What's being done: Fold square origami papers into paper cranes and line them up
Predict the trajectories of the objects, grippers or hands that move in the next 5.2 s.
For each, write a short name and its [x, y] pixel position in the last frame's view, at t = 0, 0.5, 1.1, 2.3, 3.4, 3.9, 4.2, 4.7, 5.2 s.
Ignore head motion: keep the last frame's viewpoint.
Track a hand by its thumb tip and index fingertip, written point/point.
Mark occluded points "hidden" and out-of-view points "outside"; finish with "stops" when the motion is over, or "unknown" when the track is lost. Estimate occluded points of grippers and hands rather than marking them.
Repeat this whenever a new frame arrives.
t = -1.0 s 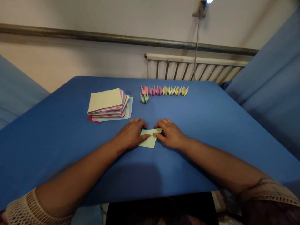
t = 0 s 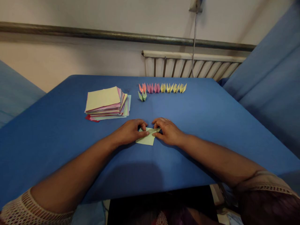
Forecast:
light green folded origami paper: [148, 136] [146, 135] [149, 129] [150, 123] [152, 122] [152, 118] [154, 120] stops
left hand: [149, 133]/[145, 132] [152, 122]/[150, 123] [154, 129]/[150, 120] [144, 123]/[149, 119] [151, 124]/[149, 122] [151, 120]/[150, 118] [157, 128]/[155, 128] [151, 121]/[148, 119] [148, 122]/[143, 114]
right hand: [154, 134]/[154, 130] [154, 133]/[154, 129] [153, 128]/[157, 129] [158, 119]/[160, 123] [159, 117]/[161, 117] [153, 123]/[154, 120] [157, 118]/[160, 120] [152, 127]/[155, 120] [155, 125]/[159, 121]

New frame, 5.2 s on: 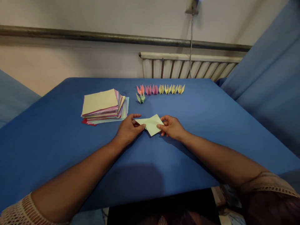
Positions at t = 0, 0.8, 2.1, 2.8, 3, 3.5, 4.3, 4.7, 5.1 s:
light green folded origami paper: [151, 124] [156, 126] [156, 127] [157, 128] [161, 128] [164, 132] [161, 133] stops
left hand: [147, 125]/[141, 116] [155, 135]/[155, 134] [152, 136]/[155, 134] [152, 133]/[154, 133] [155, 134]/[158, 132] [160, 139]/[165, 134] [158, 142]/[159, 139] [159, 140]/[158, 138] [155, 135]/[155, 135]
right hand: [154, 127]/[158, 123] [163, 138]/[161, 131] [170, 137]/[163, 134] [156, 123]/[155, 123] [167, 126]/[164, 123] [164, 132]/[165, 132] [169, 141]/[163, 136] [168, 136]/[166, 135] [165, 136]/[168, 137]

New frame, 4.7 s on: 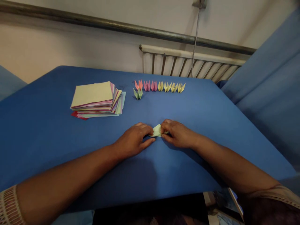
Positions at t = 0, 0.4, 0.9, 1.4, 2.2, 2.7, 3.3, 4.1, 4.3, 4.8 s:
left hand: [154, 140]/[153, 137] [151, 134]/[151, 134] [151, 133]/[154, 132] [146, 132]/[149, 133] [152, 138]/[157, 136] [154, 132]/[157, 131] [156, 132]/[157, 131] [157, 134]/[160, 131] [159, 133]/[160, 135] [159, 133]/[158, 131]
right hand: [164, 137]/[162, 135] [161, 136]/[164, 137] [162, 133]/[164, 136] [163, 133]/[160, 134] [165, 129]/[164, 130] [165, 131]/[164, 132] [165, 129]/[162, 128] [164, 133]/[158, 131] [164, 134]/[160, 131] [163, 129]/[163, 131]

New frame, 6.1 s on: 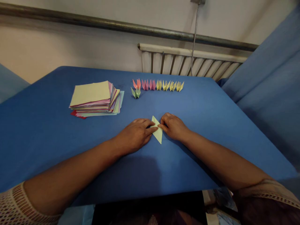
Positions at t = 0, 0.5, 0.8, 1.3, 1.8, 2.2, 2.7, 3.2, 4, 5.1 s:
light green folded origami paper: [157, 129] [157, 130] [157, 129] [157, 129] [157, 129] [156, 130] [150, 122] [150, 121] [150, 121] [151, 118]
left hand: [152, 135]/[158, 129] [154, 137]/[160, 127] [149, 136]/[155, 130] [150, 135]/[154, 131] [153, 132]/[155, 131] [152, 129]/[153, 129] [151, 118]/[149, 123] [152, 120]/[149, 120] [151, 124]/[149, 116] [154, 124]/[153, 119]
right hand: [159, 125]/[162, 126] [161, 125]/[164, 126] [162, 125]/[164, 127] [161, 125]/[163, 126] [157, 126]/[160, 123] [156, 126]/[158, 119] [150, 121]/[156, 124] [149, 125]/[152, 123] [152, 122]/[157, 123] [156, 114]/[154, 119]

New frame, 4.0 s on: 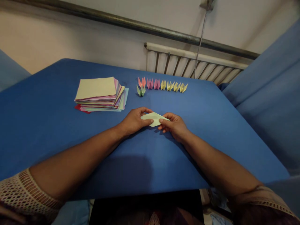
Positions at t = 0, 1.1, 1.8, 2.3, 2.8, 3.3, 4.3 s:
light green folded origami paper: [155, 119] [156, 116] [150, 110] [152, 110] stops
left hand: [156, 122]/[153, 115] [159, 122]/[158, 117] [149, 111]/[149, 110] [150, 112]/[150, 110] [151, 111]/[151, 108] stops
right hand: [158, 120]/[161, 121] [161, 112]/[158, 117] [163, 114]/[161, 117] [161, 117]/[161, 118] [161, 119]/[162, 118] [160, 120]/[160, 118] [162, 119]/[161, 116]

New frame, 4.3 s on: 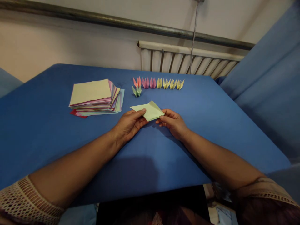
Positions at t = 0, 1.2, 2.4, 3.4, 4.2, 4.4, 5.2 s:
light green folded origami paper: [150, 111] [154, 123] [154, 123] [149, 114] [154, 118] [154, 118] [152, 131]
left hand: [148, 111]/[149, 108] [151, 121]/[152, 113] [154, 118]/[152, 116] [149, 111]/[144, 112] [157, 119]/[153, 118] [159, 120]/[156, 121] [155, 136]/[152, 134]
right hand: [159, 118]/[159, 115] [156, 121]/[159, 120] [156, 121]/[158, 122] [157, 120]/[157, 114] [156, 118]/[159, 120] [156, 116]/[161, 120] [157, 123]/[157, 116]

